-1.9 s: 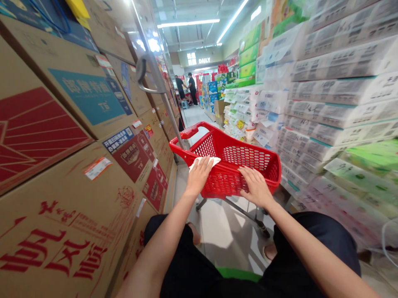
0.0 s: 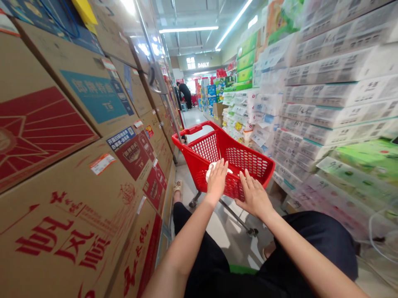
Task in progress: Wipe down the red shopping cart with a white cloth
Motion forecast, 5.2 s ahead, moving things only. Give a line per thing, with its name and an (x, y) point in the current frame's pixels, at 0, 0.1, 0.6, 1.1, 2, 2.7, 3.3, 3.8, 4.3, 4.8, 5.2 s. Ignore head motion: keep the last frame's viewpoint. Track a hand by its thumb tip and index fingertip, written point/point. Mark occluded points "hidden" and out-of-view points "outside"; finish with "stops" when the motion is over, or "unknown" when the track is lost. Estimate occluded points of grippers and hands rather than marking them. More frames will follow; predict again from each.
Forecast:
red shopping cart: (224, 163) (224, 163) (226, 163) (235, 161) (240, 160) (242, 160) (242, 159) (242, 158) (240, 158) (241, 159) (237, 156)
white cloth: (217, 171) (225, 177) (224, 169) (225, 167) (222, 175) (220, 178) (219, 175) (227, 180) (219, 177) (228, 180) (225, 179)
left hand: (224, 176)/(230, 164) (229, 182)/(236, 170) (225, 172)/(235, 161) (223, 171)/(231, 160) (222, 181)/(229, 168) (226, 187)/(230, 175) (221, 177)/(222, 173) (237, 185)/(242, 177) (216, 183)/(224, 171) (228, 188)/(236, 179) (229, 187)/(236, 177)
right hand: (238, 197)/(242, 173) (238, 196)/(242, 172) (239, 200)/(244, 176) (250, 197)/(251, 176) (255, 193)/(262, 172) (250, 201)/(250, 180) (245, 203)/(245, 180) (247, 203)/(246, 181) (245, 203)/(244, 180) (250, 198)/(249, 177) (246, 194)/(245, 173)

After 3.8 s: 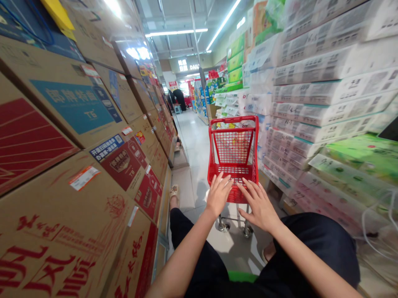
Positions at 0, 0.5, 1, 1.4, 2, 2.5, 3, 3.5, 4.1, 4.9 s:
red shopping cart: (234, 161) (232, 161) (232, 162) (229, 160) (228, 161) (227, 161) (224, 160) (223, 160) (226, 161) (231, 157)
white cloth: (220, 185) (212, 181) (221, 185) (218, 184) (207, 186) (207, 184) (216, 191) (209, 190) (216, 189) (211, 183)
left hand: (230, 189)/(235, 181) (210, 188)/(216, 176) (222, 193)/(229, 183) (222, 192)/(229, 180) (216, 190)/(221, 179) (209, 191)/(216, 181) (220, 197)/(227, 186) (217, 195)/(222, 183) (221, 199)/(229, 190) (212, 193)/(220, 183)
right hand: (241, 208)/(239, 185) (239, 208)/(237, 185) (243, 203)/(241, 180) (240, 198)/(238, 176) (237, 202)/(233, 180) (237, 205)/(232, 182) (234, 193)/(226, 170) (228, 197)/(223, 172) (232, 193)/(225, 172) (225, 192)/(220, 170)

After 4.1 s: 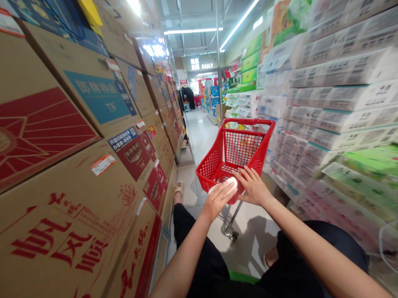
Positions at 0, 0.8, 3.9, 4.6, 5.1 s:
red shopping cart: (236, 161) (241, 157) (248, 157) (247, 156) (245, 154)
white cloth: (225, 187) (219, 181) (253, 171) (241, 176) (242, 178)
left hand: (228, 198)/(238, 190) (220, 191)/(228, 182) unknown
right hand: (239, 193)/(234, 172) (232, 192)/(229, 169) (256, 170)/(249, 160) (248, 177)/(238, 167) (244, 177)/(237, 168)

